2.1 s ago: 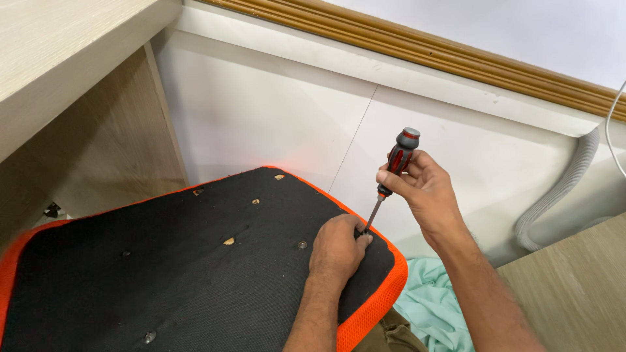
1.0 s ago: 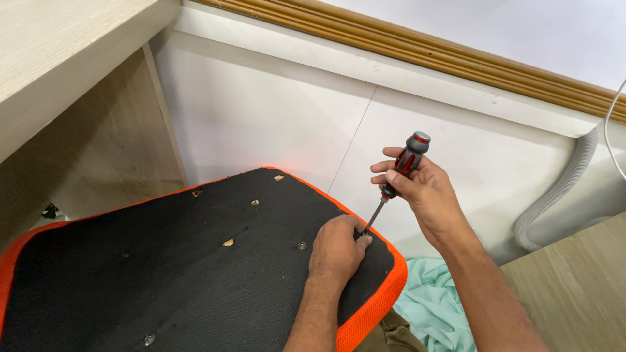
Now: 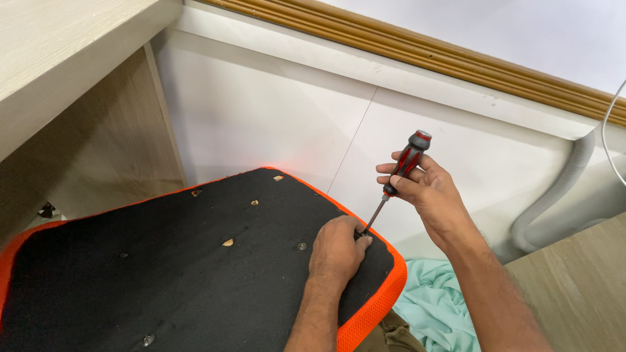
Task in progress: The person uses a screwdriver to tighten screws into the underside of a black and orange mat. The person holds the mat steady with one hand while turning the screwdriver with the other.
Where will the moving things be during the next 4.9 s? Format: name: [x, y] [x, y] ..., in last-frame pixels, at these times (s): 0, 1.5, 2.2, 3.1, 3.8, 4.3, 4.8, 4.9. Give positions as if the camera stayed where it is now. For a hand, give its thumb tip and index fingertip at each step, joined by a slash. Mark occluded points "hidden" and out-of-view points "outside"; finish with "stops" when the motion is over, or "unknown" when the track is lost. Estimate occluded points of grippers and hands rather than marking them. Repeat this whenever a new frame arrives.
red and black screwdriver: [400, 173] [398, 172] [398, 174] [386, 171] [394, 173] [390, 172] [398, 173] [397, 171]
right hand: [391, 179]/[393, 156] [385, 180]/[391, 162] [385, 175]/[389, 155] [376, 173]/[381, 155] [380, 177]/[386, 160] [378, 176]/[383, 159] [385, 174]/[390, 156] [389, 174]/[393, 154]

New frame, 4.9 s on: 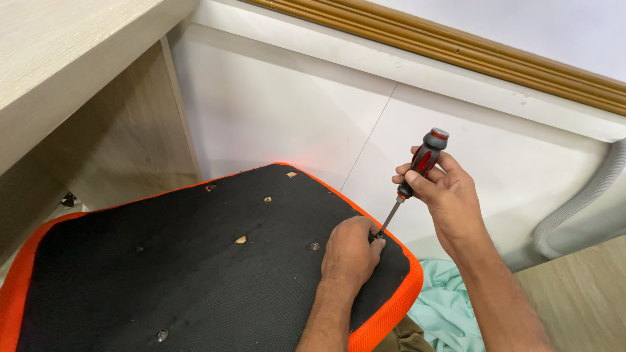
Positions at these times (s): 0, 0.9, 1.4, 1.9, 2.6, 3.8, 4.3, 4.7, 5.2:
right hand: [408, 174]/[413, 154] [402, 177]/[407, 155] [401, 176]/[409, 156] [399, 177]/[402, 159] [395, 184]/[400, 161] [395, 181]/[405, 166] [407, 178]/[403, 158] [396, 184]/[407, 167] [391, 187]/[398, 169]

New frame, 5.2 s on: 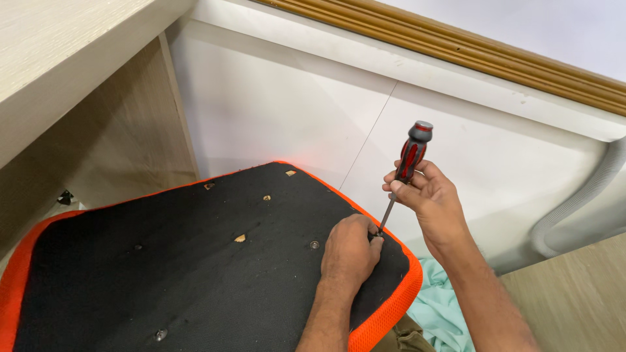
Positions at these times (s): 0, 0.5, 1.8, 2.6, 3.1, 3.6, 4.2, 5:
red and black screwdriver: [406, 167] [423, 174] [399, 167] [392, 171] [406, 166] [413, 170] [405, 165] [401, 165]
right hand: [390, 185]/[397, 167] [404, 181]/[405, 169] [393, 183]/[385, 168] [379, 191]/[380, 170] [392, 181]/[394, 166] [391, 186]/[394, 165] [392, 181]/[388, 165] [388, 183]/[388, 167]

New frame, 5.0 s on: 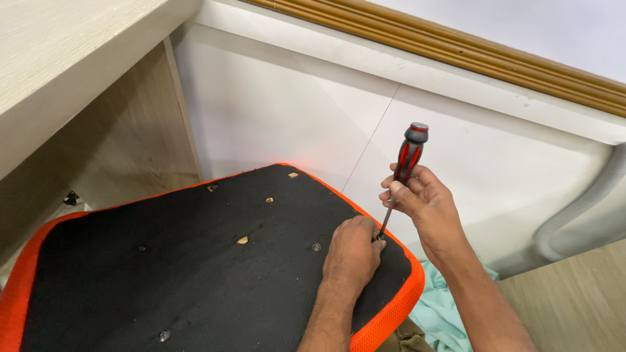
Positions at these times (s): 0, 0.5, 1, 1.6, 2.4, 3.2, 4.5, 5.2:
red and black screwdriver: [404, 169] [408, 170] [408, 173] [434, 182] [408, 226] [388, 220] [426, 228] [405, 241]
black and orange seat cushion: [216, 273] [216, 272] [215, 273] [215, 274] [219, 272] [221, 271] [319, 278] [372, 264]
left hand: [382, 244]/[375, 239] [384, 245]/[377, 235] [382, 244]/[376, 238] [379, 240]/[372, 236] [276, 199]/[271, 219] [90, 260]/outside [234, 220]/[182, 211] [328, 214]/[317, 208]
right hand: [391, 187]/[391, 171] [399, 187]/[392, 172] [391, 191]/[395, 175] [418, 181]/[418, 173] [383, 249]/[405, 242] [363, 236]/[386, 243] [408, 241]/[429, 256] [386, 249]/[405, 261]

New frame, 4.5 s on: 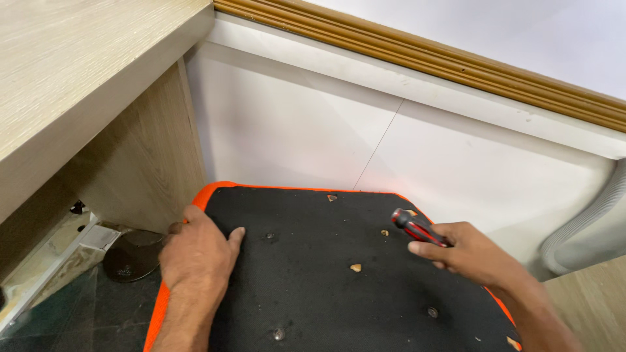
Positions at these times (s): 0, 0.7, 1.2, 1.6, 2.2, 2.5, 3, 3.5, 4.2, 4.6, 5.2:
red and black screwdriver: [430, 237] [410, 250] [417, 248] [417, 246] [415, 249] [399, 240] [385, 241] [384, 240] [387, 248] [408, 250] [435, 242]
black and orange seat cushion: [328, 288] [380, 274] [388, 270] [385, 271] [384, 271] [384, 271] [384, 271] [389, 269] [395, 275] [393, 278] [382, 272]
small metal screw: hidden hidden hidden hidden [365, 242] [365, 244] [366, 247] [367, 251] [372, 253] [392, 255] [419, 249]
left hand: [242, 232]/[189, 225] [333, 225]/[322, 218] [306, 179]/[308, 181] [327, 204]/[327, 201] [363, 244]/[363, 237] [366, 247]/[362, 240] [361, 255]/[359, 244] [352, 317]/[316, 262] [305, 260]/[288, 230] [367, 304]/[339, 264] [426, 314]/[373, 265]
right hand: [413, 250]/[434, 264] [392, 258]/[410, 270] [399, 254]/[417, 267] [399, 254]/[416, 268] [392, 256]/[414, 269] [376, 242]/[376, 244] [367, 246]/[370, 252] [371, 251]/[371, 249] [373, 260]/[376, 253] [395, 264]/[396, 255] [423, 252]/[426, 253]

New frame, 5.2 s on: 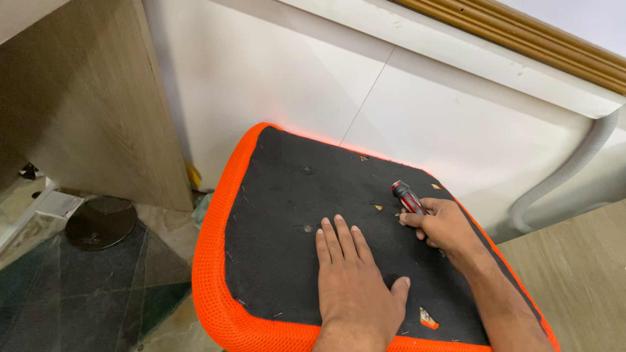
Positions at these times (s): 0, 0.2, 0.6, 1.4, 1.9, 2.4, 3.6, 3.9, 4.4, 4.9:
red and black screwdriver: [416, 208] [403, 206] [401, 205] [410, 186] [447, 191] [458, 200] [439, 193] [436, 209] [422, 188] [389, 164]
black and orange seat cushion: [360, 238] [348, 238] [342, 238] [339, 238] [338, 236] [321, 247] [251, 237] [244, 240] [237, 243] [229, 243]
small metal screw: [398, 215] [387, 213] [384, 212] hidden hidden [440, 206] hidden hidden hidden [370, 170]
left hand: [403, 281]/[350, 231] [397, 255]/[359, 210] [388, 245]/[365, 222] [361, 219]/[340, 204] [255, 171]/[203, 155] [219, 183]/[166, 191] [361, 151]/[327, 139] [358, 164]/[322, 153] [339, 164]/[302, 149] [337, 163]/[317, 150]
right hand: [403, 218]/[405, 219] [392, 214]/[392, 215] [389, 216]/[390, 216] [401, 193]/[402, 200] [437, 196]/[447, 206] [445, 202]/[444, 214] [426, 193]/[431, 208] [423, 210]/[436, 224] [407, 193]/[417, 196] [375, 173]/[376, 167]

